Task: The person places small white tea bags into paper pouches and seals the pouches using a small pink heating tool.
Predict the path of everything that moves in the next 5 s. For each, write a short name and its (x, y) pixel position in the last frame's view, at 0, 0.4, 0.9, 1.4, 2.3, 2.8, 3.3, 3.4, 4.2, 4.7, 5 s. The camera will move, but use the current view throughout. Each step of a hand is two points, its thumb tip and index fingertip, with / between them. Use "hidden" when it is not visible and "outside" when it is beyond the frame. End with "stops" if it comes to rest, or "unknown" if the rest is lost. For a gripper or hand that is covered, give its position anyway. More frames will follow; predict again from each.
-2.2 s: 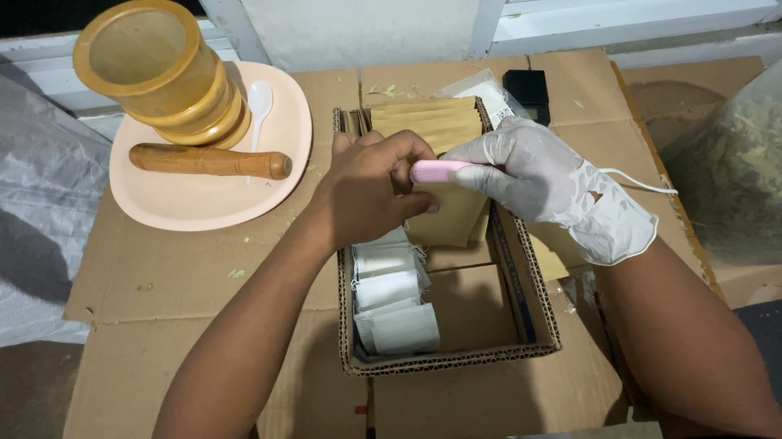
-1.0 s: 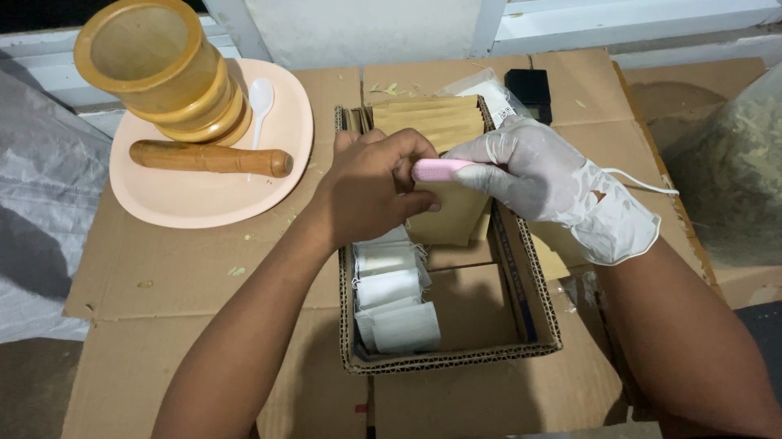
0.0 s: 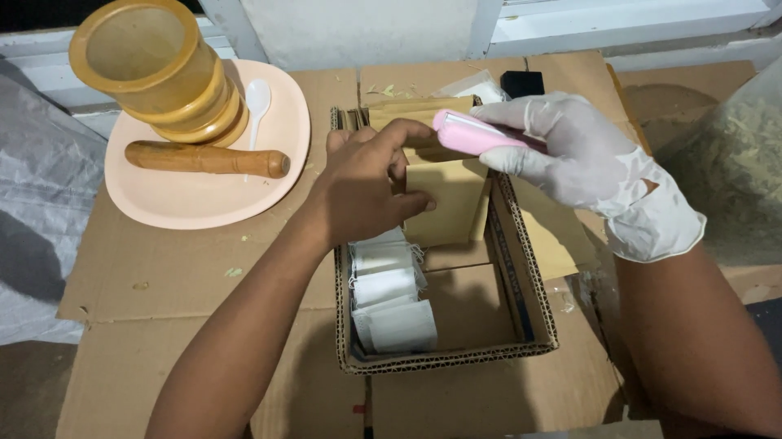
pink heat sealing iron: (501, 140) (513, 138) (570, 173) (671, 159) (653, 158) (644, 186) (634, 221) stops
brown paper pouch: (445, 204) (450, 222) (450, 222) (450, 222) (450, 222) (450, 222) (443, 201) (446, 206) (467, 161) (459, 169) (461, 168)
left hand: (434, 205)/(432, 141) (424, 192)/(413, 130) (500, 194)/(497, 107) (595, 145)/(595, 148) (595, 158)/(590, 169) (520, 130)/(522, 144) (404, 163)/(421, 157) (404, 164)/(425, 163) (430, 154)/(426, 164) (436, 172)/(431, 159) (444, 163)/(435, 161)
right hand: (488, 156)/(467, 116) (495, 160)/(471, 107) (524, 197)/(502, 132) (621, 180)/(621, 145) (604, 176)/(621, 178) (586, 159)/(566, 142) (444, 179)/(430, 140) (438, 181)/(430, 137) (485, 126)/(489, 114) (471, 141)/(481, 133) (484, 157)/(492, 128)

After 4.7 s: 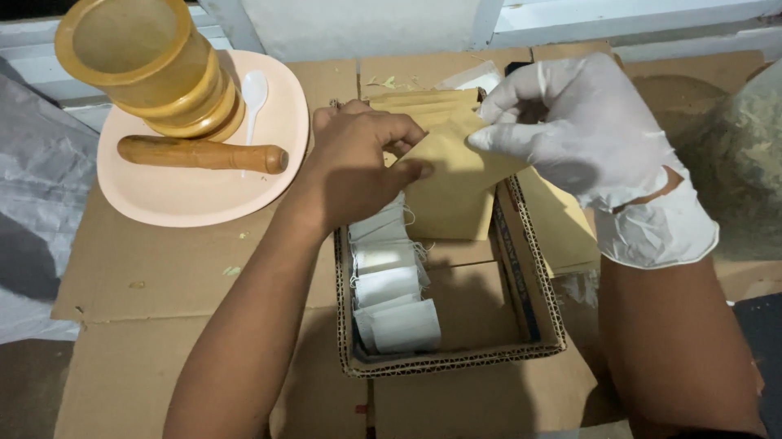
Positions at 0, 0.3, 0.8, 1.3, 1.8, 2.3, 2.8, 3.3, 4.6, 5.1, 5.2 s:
brown paper pouch: (458, 165) (460, 164) (448, 177) (446, 196) (435, 212) (435, 195) (440, 194) (442, 200) (438, 208) (431, 201) (433, 202)
left hand: (435, 169)/(430, 156) (443, 160)/(433, 157) (418, 154)/(449, 144) (427, 168)/(444, 151) (419, 197)/(427, 182) (417, 195)/(419, 188) (420, 188)/(422, 180) (415, 200)/(419, 181) (402, 201)/(400, 166) (397, 189)/(397, 174) (401, 187)/(410, 170)
right hand: (471, 136)/(481, 128) (485, 153)/(493, 123) (459, 164)/(458, 147) (463, 185)/(474, 185) (438, 229)/(445, 184) (440, 220)/(446, 184) (445, 202)/(449, 175) (463, 196)/(464, 178) (460, 226)/(443, 118) (456, 206)/(447, 122) (453, 215)/(442, 118)

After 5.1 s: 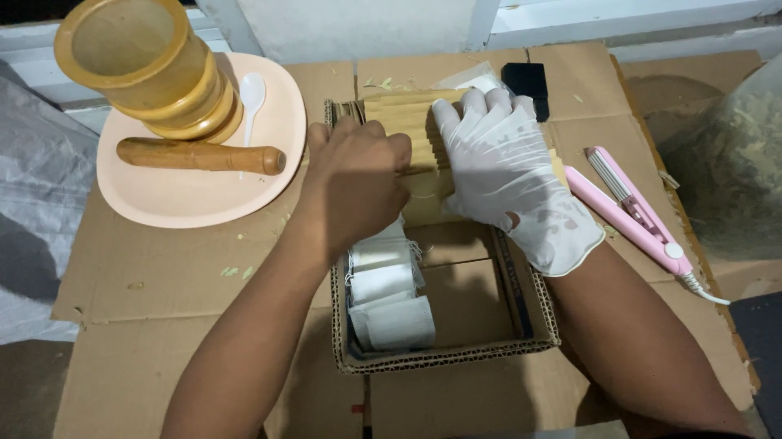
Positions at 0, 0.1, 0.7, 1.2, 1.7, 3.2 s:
white tea bag: hidden hidden hidden hidden (400, 224) (461, 233)
left hand: (396, 190)/(395, 175) (399, 187)/(409, 171) (381, 206)/(379, 184) (371, 209)/(372, 203) (372, 245)/(375, 247) (397, 222)/(410, 224)
right hand: (454, 206)/(445, 123) (451, 215)/(440, 119) (451, 219)/(439, 119) (446, 200)/(426, 194) (411, 269)/(409, 244) (466, 221)/(481, 212)

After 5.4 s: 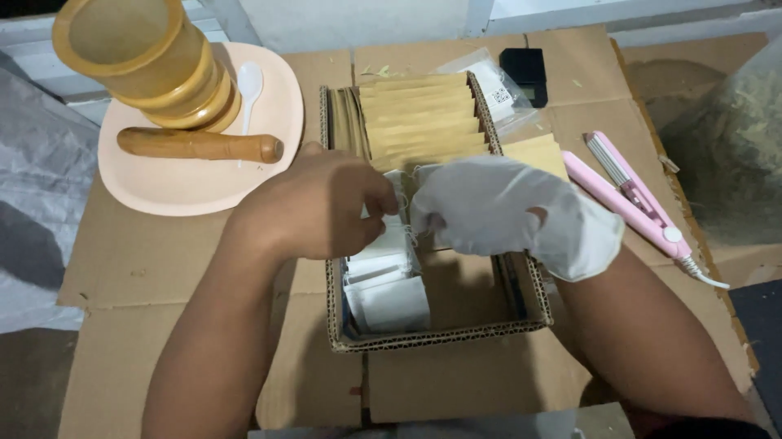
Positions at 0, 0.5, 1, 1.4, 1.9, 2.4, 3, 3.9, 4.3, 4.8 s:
left hand: (370, 220)/(387, 221) (354, 227)/(376, 214) (359, 265)/(381, 229) (359, 262)/(364, 255) (367, 277)/(366, 284) (366, 282)/(359, 289) (362, 229)/(376, 234) (358, 201)/(362, 220) (364, 255)/(354, 257) (357, 245)/(349, 260)
right hand: (444, 230)/(426, 238) (405, 273)/(403, 237) (405, 272)/(413, 265) (424, 260)/(418, 251) (411, 278)/(425, 260) (419, 269)/(428, 260) (411, 255)/(399, 236) (421, 243)/(413, 237) (422, 237)/(409, 230) (421, 227)/(396, 221)

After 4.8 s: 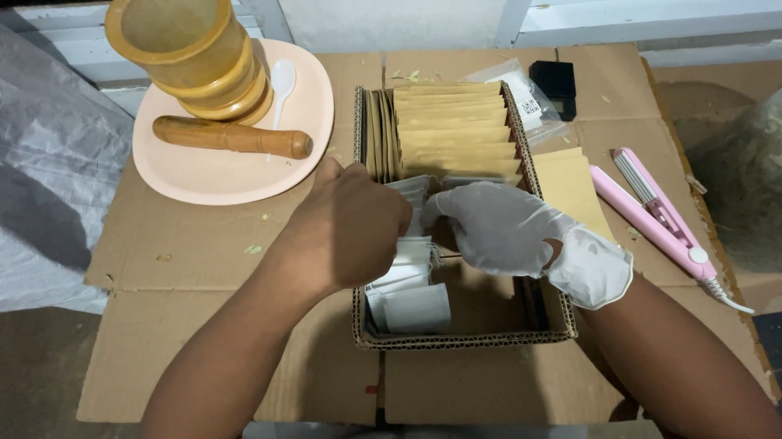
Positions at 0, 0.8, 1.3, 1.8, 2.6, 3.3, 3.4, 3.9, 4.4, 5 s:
pink heat sealing iron: (656, 219) (656, 219) (656, 219) (656, 219) (674, 220) (688, 221) (686, 213) (672, 194) (675, 183) (691, 141)
white tea bag: (472, 183) (466, 195) (473, 195) (472, 192) (480, 197) stops
left hand: (386, 240)/(377, 255) (403, 235)/(402, 226) (447, 217)/(463, 187) (441, 216)/(466, 198) (454, 210)/(465, 188) (684, 235)/(633, 163) (689, 242)/(649, 153) (673, 257)/(643, 159) (668, 258)/(648, 160) (540, 179)/(555, 134)
right hand: (449, 228)/(422, 221) (480, 203)/(454, 199) (496, 184)/(477, 184) (499, 189)/(474, 184) (512, 199)/(496, 185) (660, 211)/(678, 178) (654, 223)/(681, 205) (654, 208)/(673, 184) (671, 197)/(677, 175) (625, 162)/(640, 90)

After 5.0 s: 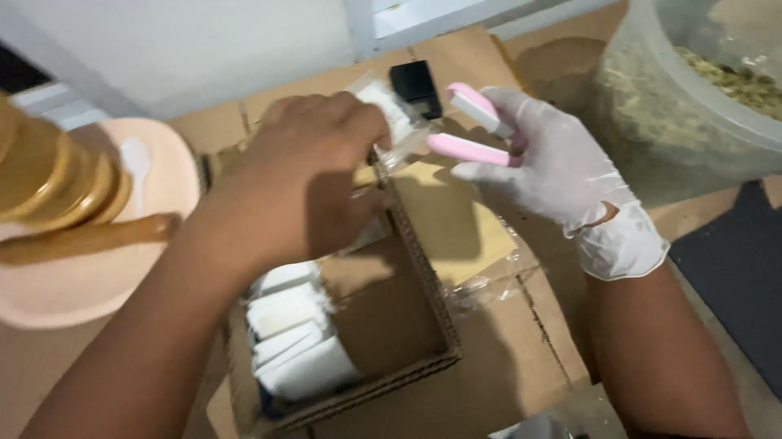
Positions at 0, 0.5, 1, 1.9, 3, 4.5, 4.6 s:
pink heat sealing iron: (501, 137) (429, 148) (389, 174) (376, 173) (322, 176) (332, 193) (332, 194)
white tea bag: (370, 232) (370, 232) (351, 221) (319, 218) (320, 228) (324, 204) (323, 205)
left hand: (386, 206)/(391, 155) (286, 222)/(287, 220) (321, 228)/(317, 204) (297, 216)/(282, 217) (296, 226)/(247, 203) (310, 234)/(297, 230) (311, 232)/(294, 231)
right hand: (458, 168)/(456, 92) (429, 189)/(382, 112) (385, 211)/(330, 173) (375, 203)/(333, 172) (325, 230)/(289, 159) (336, 234)/(305, 195) (338, 231)/(309, 196)

